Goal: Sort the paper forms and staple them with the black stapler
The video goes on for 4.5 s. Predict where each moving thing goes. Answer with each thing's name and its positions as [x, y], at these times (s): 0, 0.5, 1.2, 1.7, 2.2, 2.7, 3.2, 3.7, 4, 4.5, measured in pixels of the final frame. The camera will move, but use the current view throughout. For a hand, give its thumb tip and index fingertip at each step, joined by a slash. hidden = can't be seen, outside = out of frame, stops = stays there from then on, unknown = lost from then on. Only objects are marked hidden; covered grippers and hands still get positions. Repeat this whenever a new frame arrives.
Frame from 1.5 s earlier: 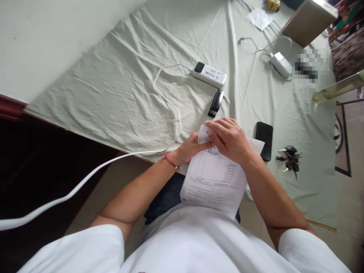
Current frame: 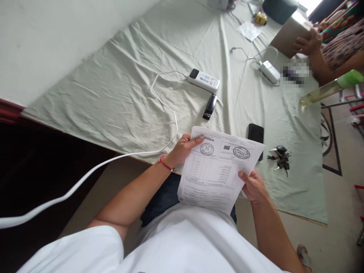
stack of white paper forms: [216, 168] [265, 120] [228, 149] [220, 166] [219, 161] [222, 155] stops
left hand: [206, 137]/[208, 142] [230, 144]/[221, 129] [213, 142]/[212, 143] [203, 124]/[203, 129] [201, 122]/[200, 126] [202, 115]/[202, 118] stops
right hand: [236, 170]/[230, 162] [255, 149]/[255, 134] [245, 157]/[237, 152] [234, 165]/[227, 165] [232, 158]/[228, 160] [238, 150]/[234, 151] [222, 116]/[217, 111] [216, 116]/[213, 120] [219, 115]/[213, 112] [216, 118]/[206, 109]

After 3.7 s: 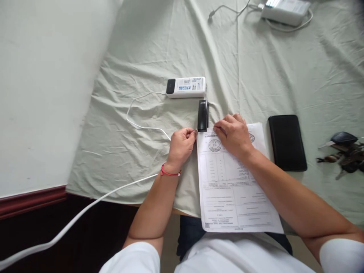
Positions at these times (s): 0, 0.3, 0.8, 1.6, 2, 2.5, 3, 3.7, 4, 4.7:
stack of white paper forms: [237, 178] [237, 178] [237, 179] [236, 178] [236, 178] [235, 178] [236, 181] [239, 186] [238, 182] [214, 158]
black stapler: [202, 115] [202, 115] [203, 116] [204, 115] [204, 115] [204, 115] [204, 115] [204, 116] [205, 111] [206, 100]
left hand: [198, 131]/[198, 137] [198, 133]/[197, 137] [196, 133]/[197, 138] [198, 133]/[197, 138] [198, 133]/[197, 138] [198, 133]/[197, 136] [198, 138]/[196, 140] [196, 132]/[198, 129] [201, 129]/[197, 124] [189, 131]/[185, 125]
right hand: [216, 125]/[214, 131] [218, 125]/[210, 123] [216, 130]/[198, 127] [216, 129]/[199, 125] [217, 124]/[212, 126] [214, 129]/[211, 130] [215, 130]/[210, 136] [216, 134]/[212, 140] [217, 129]/[213, 135] [229, 114]/[235, 101]

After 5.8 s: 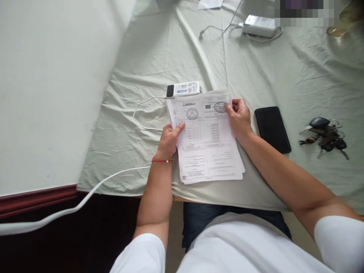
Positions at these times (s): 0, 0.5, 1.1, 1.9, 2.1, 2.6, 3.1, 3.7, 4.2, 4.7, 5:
stack of white paper forms: [206, 139] [206, 140] [206, 136] [214, 130] [217, 127] [221, 130] [215, 137] [220, 131] [219, 139] [217, 139] [218, 133]
left hand: [186, 121]/[186, 121] [187, 122]/[188, 122] [184, 119]/[181, 118] [177, 116]/[178, 116] [175, 116]/[179, 118] [181, 119]/[182, 118] [180, 118]/[181, 119] [182, 118]/[179, 119] [180, 118]/[179, 118] [183, 119]/[182, 118] [183, 118]/[181, 117]
right hand: [224, 101]/[229, 104] [253, 95]/[254, 101] [223, 111]/[226, 111] [243, 99]/[246, 105] [249, 97]/[251, 101] [250, 98]/[251, 102] [234, 111]/[236, 107] [245, 100]/[246, 102] [236, 108]/[237, 109] [236, 107]/[240, 106] [240, 104]/[244, 100]

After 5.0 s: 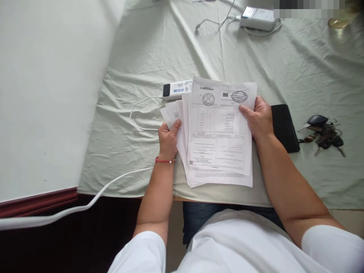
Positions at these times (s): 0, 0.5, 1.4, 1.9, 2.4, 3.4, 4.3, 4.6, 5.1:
stack of white paper forms: [216, 133] [215, 134] [217, 130] [214, 133] [216, 133] [215, 130] [217, 129] [215, 139] [215, 144]
left hand: [181, 119]/[178, 117] [181, 120]/[180, 117] [180, 120]/[179, 116] [179, 118]/[179, 116] [176, 117]/[178, 116] [173, 116]/[177, 116] [173, 116]/[177, 117] [179, 119]/[179, 116] [173, 118]/[175, 120]
right hand: [238, 103]/[242, 98] [235, 106]/[238, 104] [248, 99]/[250, 95] [237, 105]/[241, 102] [241, 102]/[246, 101] [244, 100]/[249, 96] [245, 100]/[249, 93] [235, 107]/[240, 105] [229, 112]/[231, 107]

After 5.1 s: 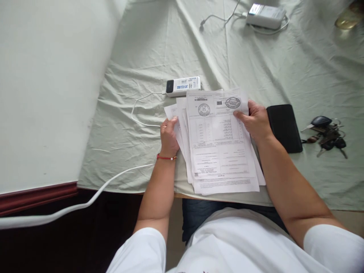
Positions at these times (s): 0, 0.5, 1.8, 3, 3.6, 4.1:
stack of white paper forms: [218, 142] [219, 139] [218, 132] stops
left hand: [177, 115]/[178, 117] [180, 114]/[181, 111] [179, 115]/[176, 119] [188, 119]/[183, 122] [181, 115]/[175, 117] [184, 117]/[184, 117]
right hand: [233, 110]/[235, 106] [234, 109]/[237, 103] [242, 103]/[244, 99] [241, 102]/[244, 98] [245, 101]/[246, 97] [242, 103]/[245, 98]

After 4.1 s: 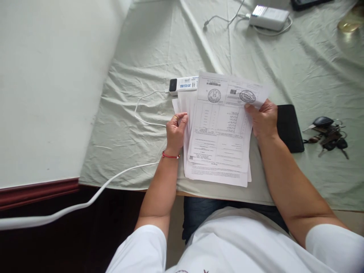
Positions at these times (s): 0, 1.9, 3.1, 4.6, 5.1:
stack of white paper forms: [219, 130] [218, 128] [218, 135] [222, 129] [244, 183]
left hand: [187, 115]/[187, 115] [186, 114]/[182, 118] [185, 115]/[185, 118] [204, 153]/[194, 131] [208, 153]/[210, 140]
right hand: [245, 102]/[248, 98] [249, 98]/[253, 100] [242, 102]/[241, 109] [248, 151]/[241, 125] [251, 156]/[244, 147]

